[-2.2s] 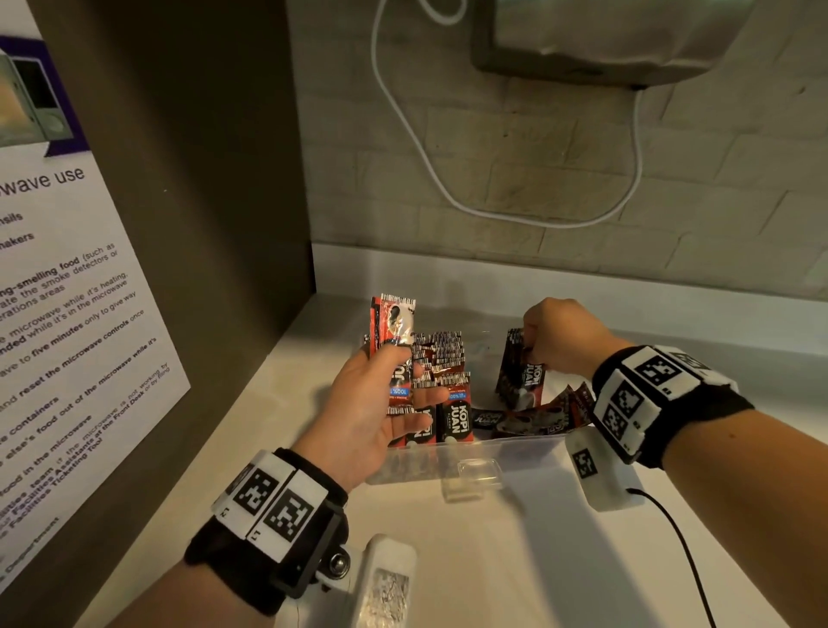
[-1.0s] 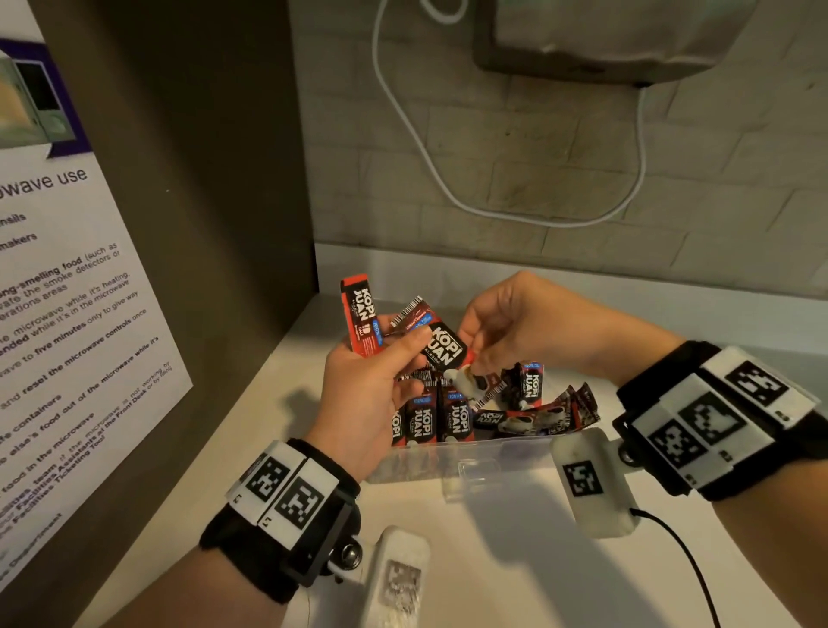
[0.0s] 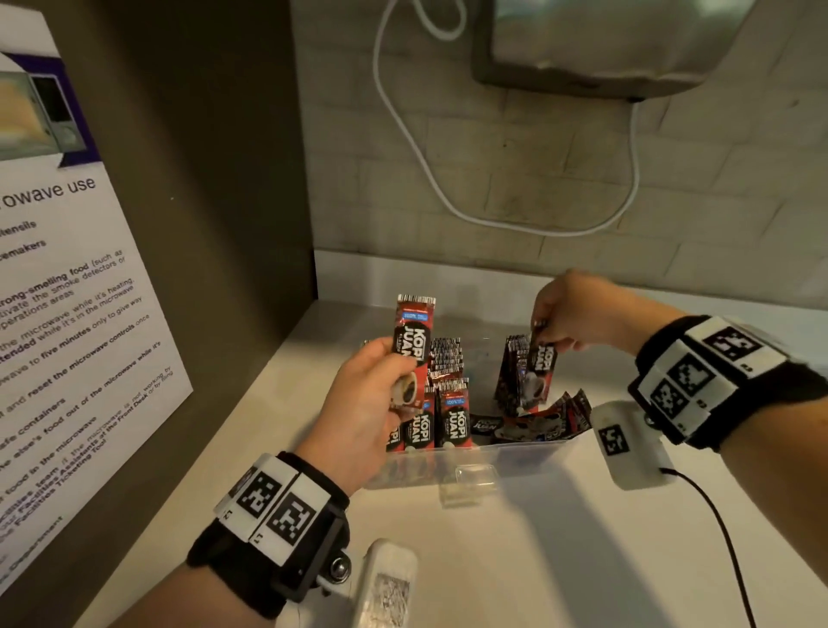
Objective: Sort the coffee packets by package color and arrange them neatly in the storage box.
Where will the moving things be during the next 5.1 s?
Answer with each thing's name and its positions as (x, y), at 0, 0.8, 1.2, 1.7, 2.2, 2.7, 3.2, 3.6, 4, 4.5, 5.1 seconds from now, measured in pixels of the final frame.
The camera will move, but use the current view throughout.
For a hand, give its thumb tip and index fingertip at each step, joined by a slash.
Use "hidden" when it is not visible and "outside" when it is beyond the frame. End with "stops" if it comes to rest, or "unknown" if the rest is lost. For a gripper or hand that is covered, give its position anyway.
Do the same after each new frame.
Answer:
red and black coffee packet: (538, 372) (533, 388) (538, 388) hidden hidden hidden hidden hidden hidden hidden hidden
red and black coffee packet: (411, 350) (432, 358) (513, 362) (547, 362) (535, 384) stops
left hand: (415, 357)/(425, 347) (440, 373)/(443, 351) (514, 387)/(503, 363) (503, 300)/(531, 339) (505, 308)/(519, 347) (514, 313)/(558, 352) (516, 320)/(557, 356) (525, 309)/(550, 349) (520, 331)/(536, 356) (527, 332)/(536, 375) (536, 313)/(554, 381)
right hand: (541, 335)/(537, 331) (541, 374)/(540, 367) (511, 322)/(510, 305) (559, 335)/(560, 326) (541, 380)/(545, 358) (556, 406)/(539, 373) (534, 423)/(514, 397) (524, 417)/(512, 401) (524, 418)/(511, 395) (555, 377)/(548, 372) (527, 423)/(527, 399)

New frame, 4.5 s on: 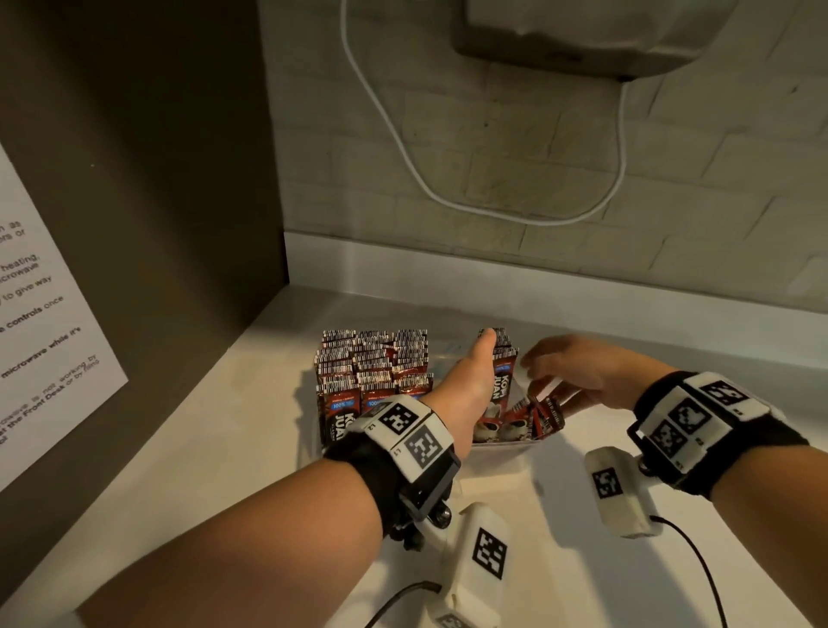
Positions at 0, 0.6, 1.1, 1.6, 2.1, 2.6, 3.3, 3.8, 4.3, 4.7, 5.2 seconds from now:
bunch of red and black coffee packets: (523, 422) (514, 427) (520, 413) (495, 397) (398, 361) (331, 318) (305, 346) (323, 347) (352, 358) (383, 360) (354, 337)
red and black coffee packet: hidden hidden hidden hidden hidden (397, 330) (515, 389) (503, 401) (499, 405) (499, 405) hidden
red and black coffee packet: hidden hidden hidden hidden hidden (342, 307) (325, 358) (339, 356) (373, 364) (430, 382) (443, 397)
red and black coffee packet: hidden hidden hidden hidden hidden hidden hidden hidden hidden (394, 350) (370, 329)
left hand: (496, 327)/(506, 372) (505, 308)/(524, 379) (490, 314)/(515, 364) (506, 323)/(518, 382) (460, 378)/(435, 352) (401, 326)/(387, 310) (344, 331)/(344, 343) (358, 335)/(359, 347) (375, 355)/(378, 356) (435, 384)/(419, 365) (427, 366)/(405, 338)
right hand: (527, 375)/(521, 369) (492, 424)/(494, 398) (526, 394)/(516, 388) (505, 378)/(496, 356) (415, 339)/(415, 314) (421, 384)/(437, 375) (518, 350)/(523, 346) (502, 376)/(505, 373) (504, 339)/(520, 312) (441, 352)/(440, 338) (449, 441)/(454, 416)

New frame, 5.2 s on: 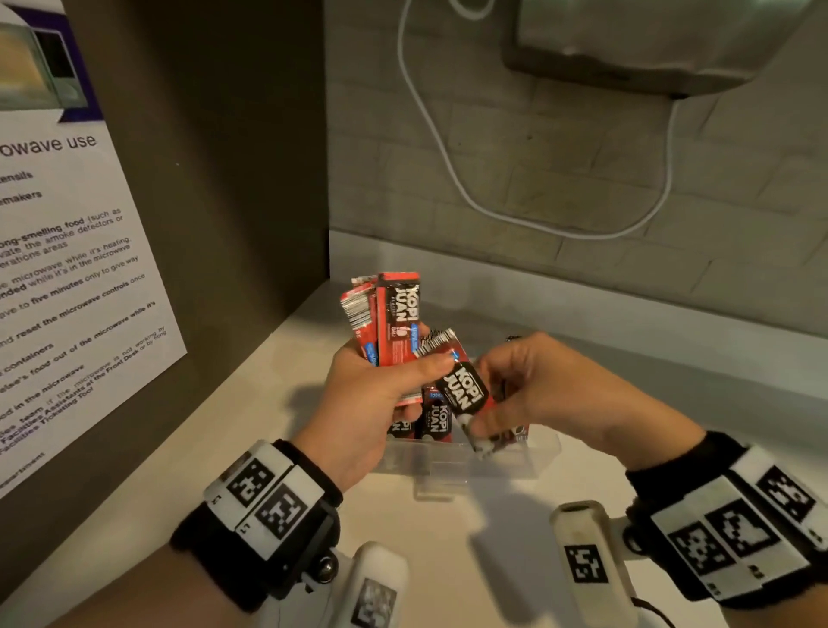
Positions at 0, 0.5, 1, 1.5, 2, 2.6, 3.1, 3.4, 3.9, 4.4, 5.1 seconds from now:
bunch of red and black coffee packets: (386, 330) (387, 344) (389, 351) (391, 355) (395, 346) (352, 322) (398, 341) (378, 343) (378, 348) (412, 356) (370, 323)
red and black coffee packet: (463, 391) (538, 368) (527, 403) (526, 403) (523, 405) (523, 405) (523, 405) hidden hidden hidden hidden
red and black coffee packet: (401, 324) (400, 347) (402, 355) (404, 360) (441, 376) (454, 347) (522, 311) (530, 400) (526, 405) (522, 405) hidden
red and black coffee packet: hidden hidden hidden hidden hidden hidden hidden hidden hidden (431, 364) (449, 366)
left hand: (451, 362)/(433, 334) (406, 319)/(419, 338) (405, 324)/(412, 342) (406, 344)/(417, 350) (430, 344)/(439, 360) (413, 342)/(390, 326) (449, 349)/(434, 339) (399, 322)/(408, 332) (401, 330)/(409, 337) (449, 352)/(445, 351) (442, 352)/(415, 340)
right hand: (466, 435)/(472, 412) (546, 356)/(544, 325) (536, 399)/(539, 382) (532, 395)/(540, 369) (461, 356)/(460, 337) (505, 358)/(497, 328) (537, 316)/(538, 301) (547, 378)/(544, 377) (535, 396)/(535, 382) (512, 340)/(525, 329) (487, 418)/(483, 418)

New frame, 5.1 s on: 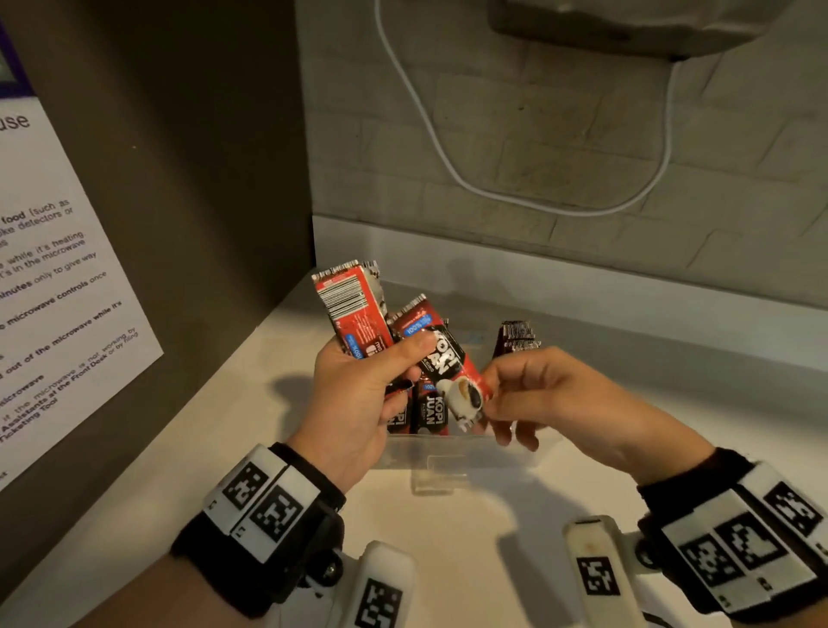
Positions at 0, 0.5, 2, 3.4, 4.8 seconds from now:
bunch of red and black coffee packets: (356, 317) (397, 338) (421, 361) (387, 350) (432, 356)
red and black coffee packet: (442, 360) (506, 358) (523, 406) hidden hidden
red and black coffee packet: (352, 315) (395, 341) (450, 391) (536, 375) (530, 415)
red and black coffee packet: hidden hidden (417, 357) (387, 350) (461, 387)
left hand: (434, 345)/(405, 333) (413, 315)/(431, 336) (466, 362)/(458, 366) (401, 325)/(422, 336) (482, 377)/(469, 351)
right hand: (484, 413)/(481, 413) (529, 333)/(540, 320) (477, 338)/(482, 315) (549, 359)/(553, 358) (479, 353)/(479, 346)

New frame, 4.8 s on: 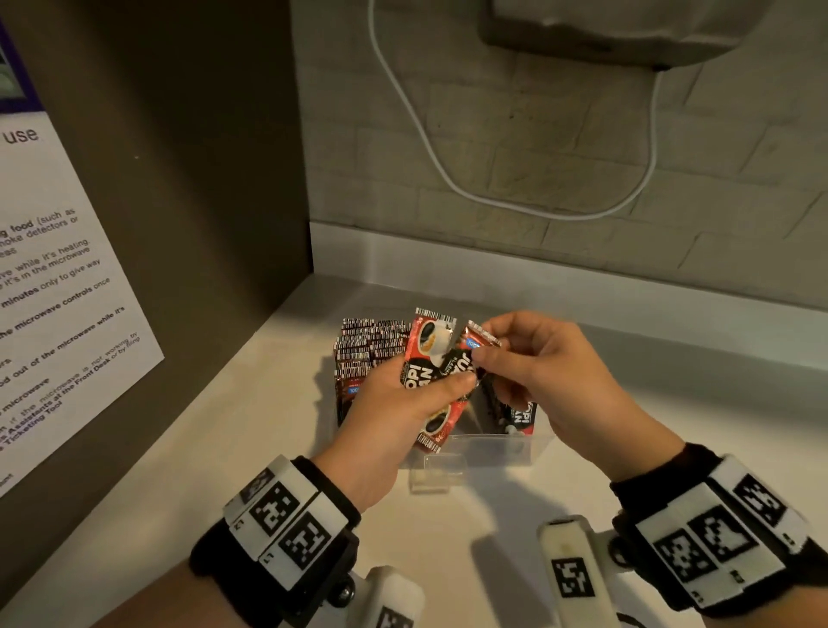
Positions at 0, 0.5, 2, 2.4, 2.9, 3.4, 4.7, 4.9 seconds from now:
red and black coffee packet: (455, 386) (531, 384) hidden hidden hidden hidden hidden hidden
red and black coffee packet: (424, 356) (386, 360) (530, 397) (532, 400) (527, 406) stops
left hand: (475, 375)/(463, 350) (396, 383)/(407, 353) (477, 296)/(499, 341) (503, 296)/(519, 343) (512, 309)/(505, 342) (514, 304)/(503, 331) (512, 290)/(507, 317) (436, 281)/(461, 293)
right hand: (472, 352)/(472, 345) (546, 356)/(545, 358) (542, 392)/(555, 396) (517, 428)/(529, 387) (523, 442)/(505, 398) (503, 437)/(503, 392) (517, 414)/(535, 332) (534, 303)/(563, 268)

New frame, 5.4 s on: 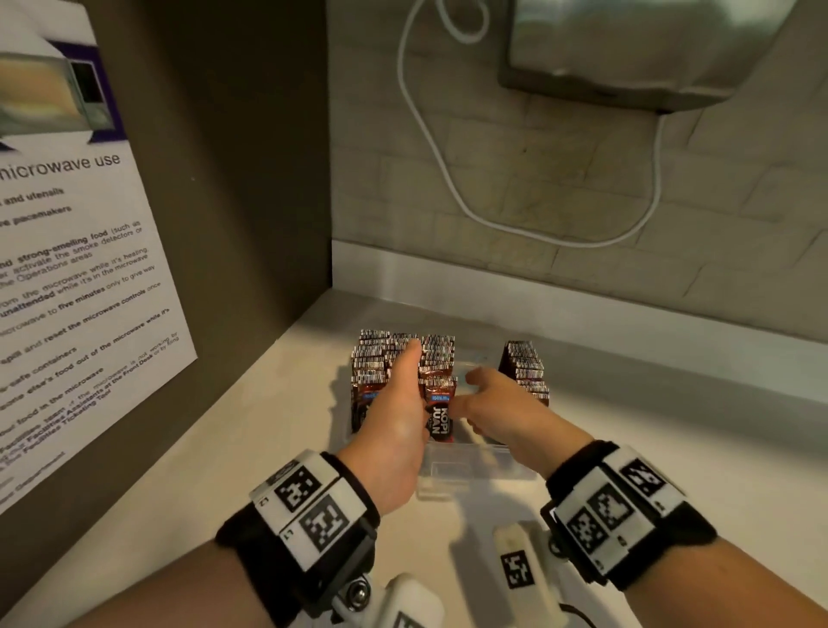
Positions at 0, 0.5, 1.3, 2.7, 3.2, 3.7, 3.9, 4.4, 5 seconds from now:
bunch of dark coffee packets: (439, 412) (443, 411) (441, 401) (502, 355) (502, 367) (503, 385) (504, 383) (517, 371) (522, 409)
left hand: (423, 339)/(435, 370) (428, 340)/(447, 377) (425, 323)/(460, 369) (492, 390)/(478, 332) (516, 382)/(512, 352) (499, 362)/(498, 347) (489, 348)/(498, 351) (478, 348)/(485, 357) (499, 344)/(504, 362)
right hand: (444, 407)/(460, 379) (442, 416)/(464, 384) (436, 425)/(441, 397) (502, 349)/(508, 315) (503, 352)/(510, 324) (507, 363)/(507, 335) (510, 361)/(508, 330) (530, 356)/(523, 325) (530, 414)/(505, 393)

